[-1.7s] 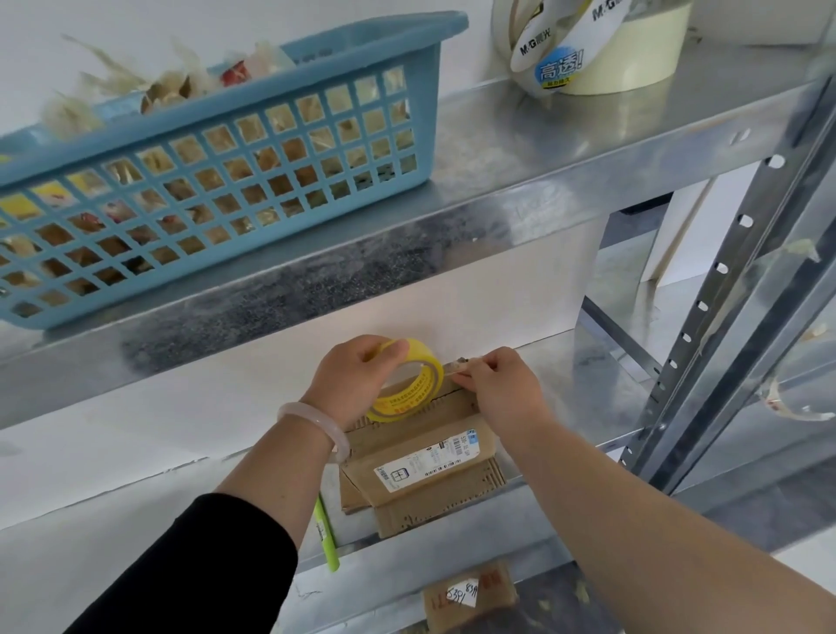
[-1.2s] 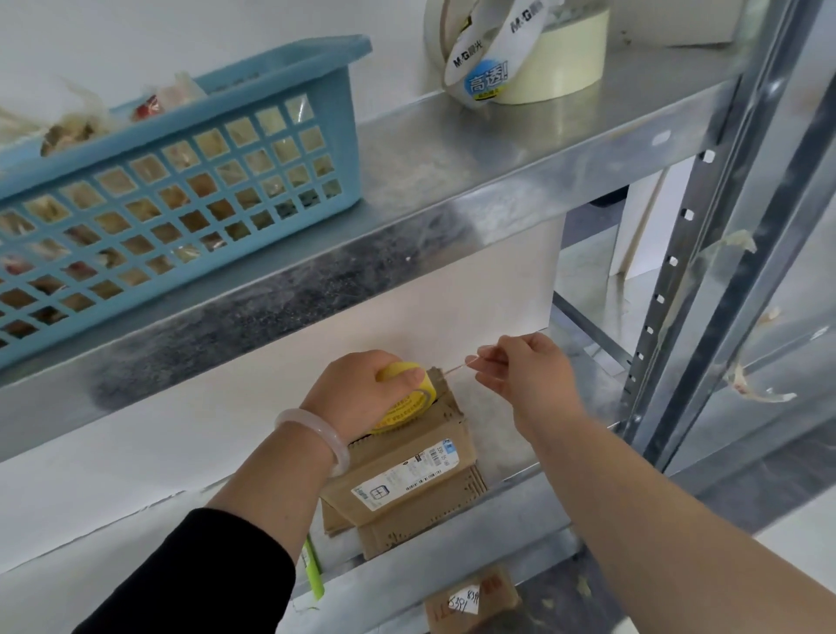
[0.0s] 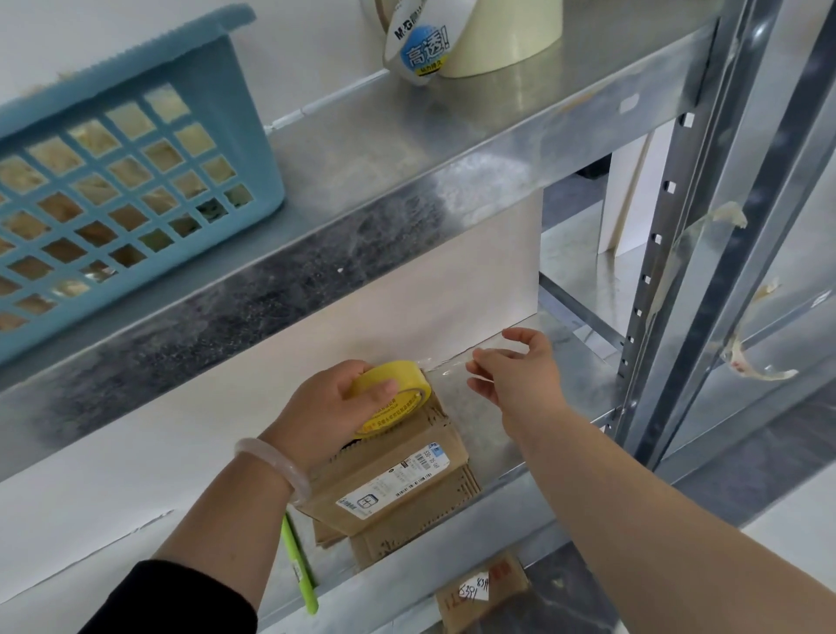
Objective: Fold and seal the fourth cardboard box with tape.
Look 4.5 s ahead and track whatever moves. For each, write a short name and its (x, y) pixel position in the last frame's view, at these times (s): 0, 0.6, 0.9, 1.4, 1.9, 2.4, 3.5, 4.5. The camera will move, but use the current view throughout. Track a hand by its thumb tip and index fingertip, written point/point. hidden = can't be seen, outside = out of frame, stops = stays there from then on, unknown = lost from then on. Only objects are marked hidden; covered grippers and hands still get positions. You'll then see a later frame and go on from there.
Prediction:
yellow tape roll: (389, 399) (376, 399) (374, 402) (384, 402) (379, 404) (380, 404) (375, 410) (368, 413)
small cardboard box with white label: (392, 473) (392, 473) (392, 473) (392, 473) (390, 474) (389, 472) (380, 481) (377, 481)
left hand: (391, 378)/(385, 393) (396, 373)/(381, 378) (400, 379)/(378, 378) (411, 388)/(389, 392) (404, 385)/(386, 391) (405, 385)/(386, 393) (403, 393)/(387, 407) (400, 401)/(372, 415)
right hand: (478, 352)/(502, 332) (478, 355)/(501, 335) (474, 370)/(497, 349) (445, 405)/(467, 390) (433, 403)/(467, 398) (452, 387)/(438, 378) (388, 466)/(386, 354) (385, 436)/(386, 401)

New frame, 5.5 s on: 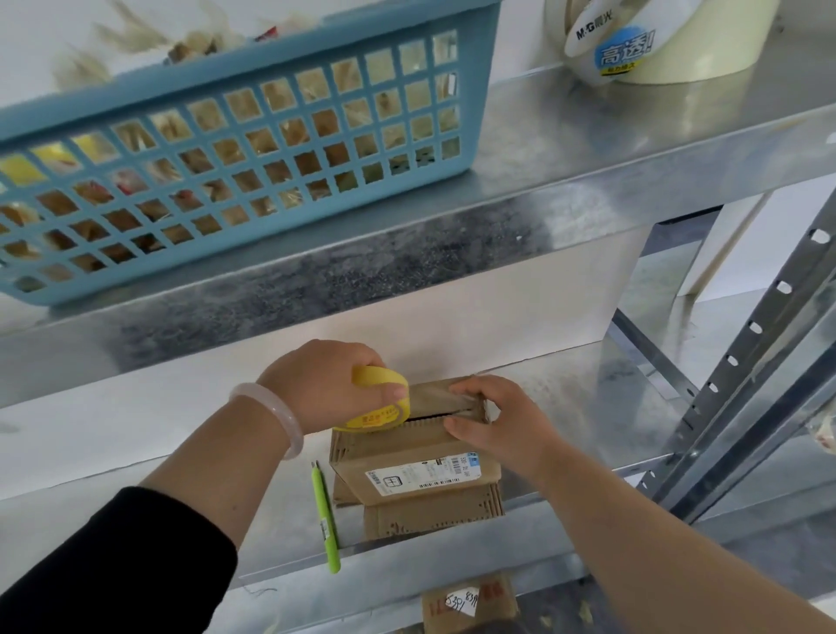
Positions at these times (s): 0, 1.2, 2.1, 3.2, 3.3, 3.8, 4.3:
yellow tape roll: (368, 399) (301, 420) (297, 424) (321, 444) (321, 446) (322, 448) (326, 454)
small cardboard box with white label: (418, 455) (406, 458) (405, 460) (440, 452) stops
left hand: (404, 386)/(386, 379) (305, 389)/(309, 400) (318, 394)/(323, 384) (333, 419)/(355, 387) (336, 420)/(355, 389) (334, 416)/(357, 384) (339, 420)/(360, 391)
right hand: (446, 423)/(449, 392) (444, 444)/(450, 393) (446, 465)/(446, 387) (489, 459)/(480, 381) (488, 459)/(480, 382) (490, 458)/(480, 381) (482, 450)/(461, 410)

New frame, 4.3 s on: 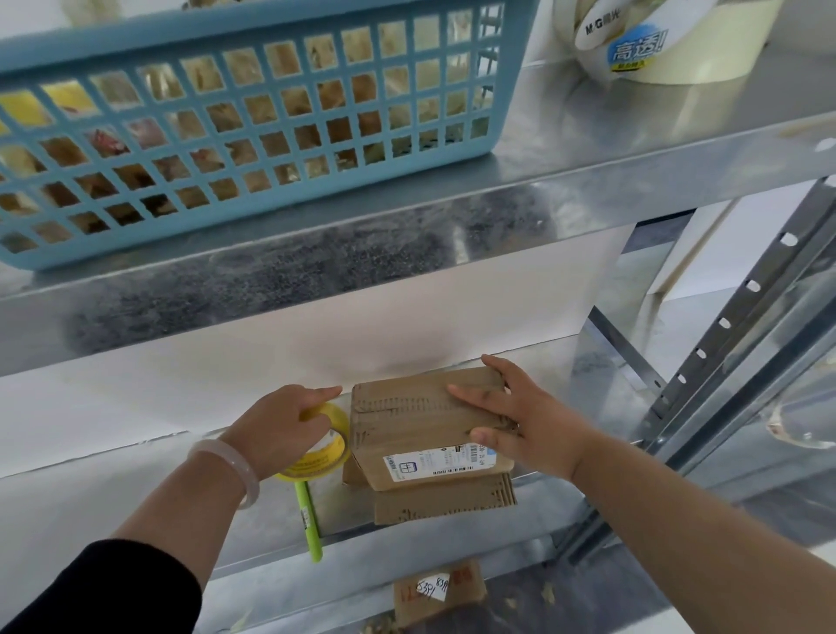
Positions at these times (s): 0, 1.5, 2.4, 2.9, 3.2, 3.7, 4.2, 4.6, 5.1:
yellow tape roll: (311, 442) (318, 443) (318, 444) (318, 444) (320, 443) (319, 440) (297, 455) (295, 454) (325, 457)
left hand: (325, 407)/(346, 378) (334, 410)/(347, 378) (335, 411)/(347, 377) (336, 410)/(347, 379) (337, 409)/(346, 380) (328, 424)/(332, 379) (326, 425)/(324, 394) (330, 429)/(327, 390) (358, 429)/(355, 399)
right hand: (470, 437)/(450, 397) (417, 461)/(421, 408) (415, 464)/(410, 411) (419, 466)/(404, 394) (437, 431)/(447, 364) (445, 426)/(467, 378) (447, 415)/(475, 388) (444, 420)/(463, 372) (446, 419)/(468, 378)

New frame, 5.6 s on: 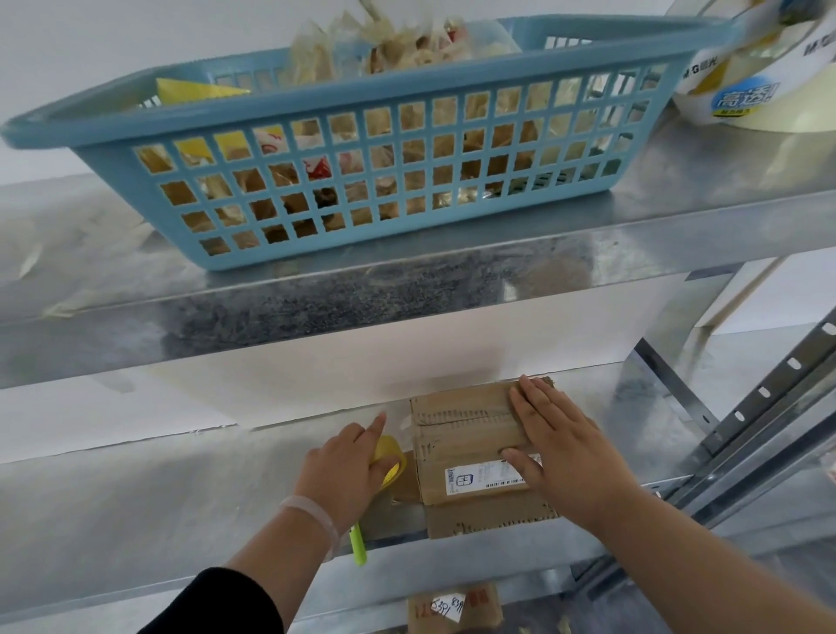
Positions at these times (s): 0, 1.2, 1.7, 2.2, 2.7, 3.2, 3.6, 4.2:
yellow tape roll: (375, 465) (390, 459) (396, 465) (398, 465) (397, 465) (400, 467) (397, 466) (373, 456)
left hand: (395, 443)/(383, 398) (427, 469)/(411, 409) (430, 483)/(406, 404) (428, 485)/(410, 405) (433, 477)/(408, 407) (439, 487)/(407, 401) (430, 470)/(404, 401) (389, 446)/(392, 416)
right hand: (502, 436)/(519, 397) (505, 445)/(523, 402) (505, 443)/(497, 414) (444, 468)/(446, 401) (429, 481)/(422, 411) (462, 450)/(474, 385) (522, 425)/(549, 377) (448, 428)/(456, 377)

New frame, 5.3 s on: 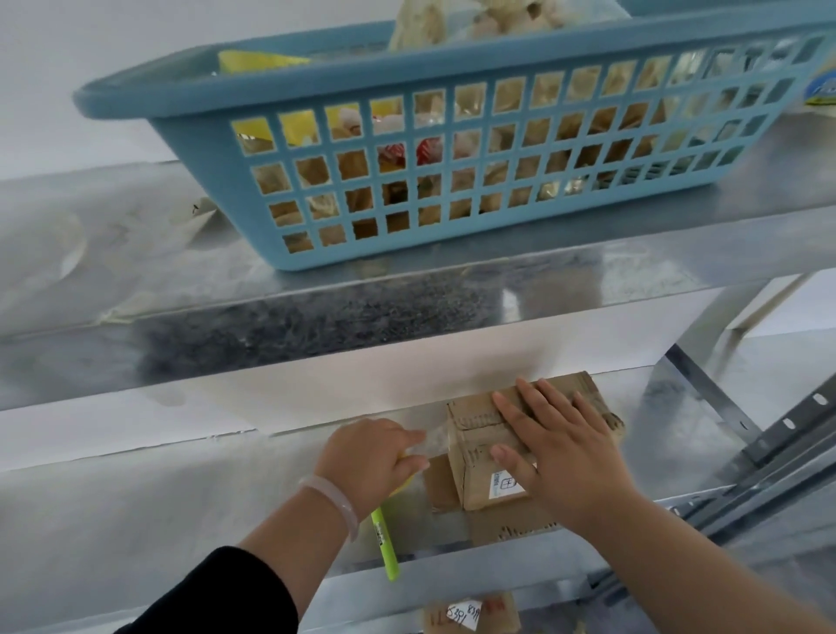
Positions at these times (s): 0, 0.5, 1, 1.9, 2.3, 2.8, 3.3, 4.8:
yellow tape roll: (391, 468) (411, 459) (388, 462) (402, 465) (393, 457) (387, 452) (390, 461) (400, 462)
green utility knife: (383, 537) (383, 537) (383, 537) (383, 537) (369, 518) (442, 541) (427, 508) (428, 474)
left hand: (431, 450)/(429, 422) (450, 452)/(449, 432) (420, 448)/(424, 428) (438, 452)/(443, 449) (435, 437)/(436, 440) (431, 436)/(435, 434) (427, 449)/(433, 445) (431, 457)/(428, 455)
right hand: (494, 434)/(501, 401) (492, 444)/(496, 388) (490, 442)/(496, 386) (497, 449)/(531, 411) (369, 536)/(386, 514) (457, 576)/(437, 565) (449, 543)/(432, 523) (465, 518)/(459, 453)

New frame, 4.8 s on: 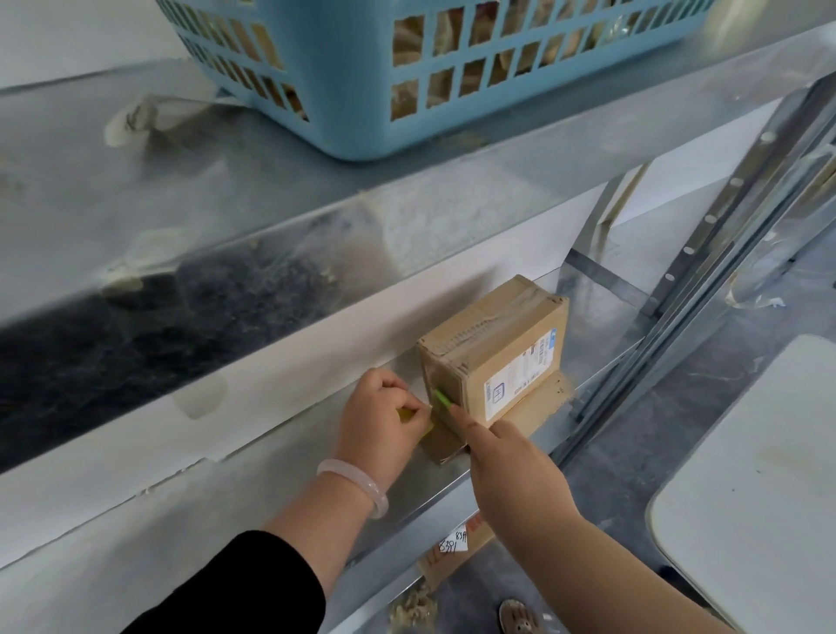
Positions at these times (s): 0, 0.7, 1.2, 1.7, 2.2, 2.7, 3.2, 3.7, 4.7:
yellow tape roll: (402, 418) (357, 441) (325, 457) stops
small cardboard box with white label: (495, 362) (495, 362) (495, 362) (462, 394) (456, 396) (456, 396) (460, 398) (457, 399) (449, 404)
green utility knife: (452, 410) (618, 328) (613, 319) stops
left hand: (424, 404)/(419, 404) (353, 427)/(349, 432) (398, 428)/(374, 398) (435, 353)/(422, 377) (392, 380)/(414, 405) (396, 387)/(397, 374) (483, 386)/(425, 348) (467, 383)/(445, 367) (400, 379)/(350, 368)
right hand: (475, 444)/(451, 389) (622, 359)/(611, 339) (566, 281)/(547, 281) (482, 324)/(493, 325) (509, 325)/(496, 325) (502, 337)/(487, 321) (509, 375)/(470, 324) (491, 366)/(467, 365) (496, 331)/(490, 303)

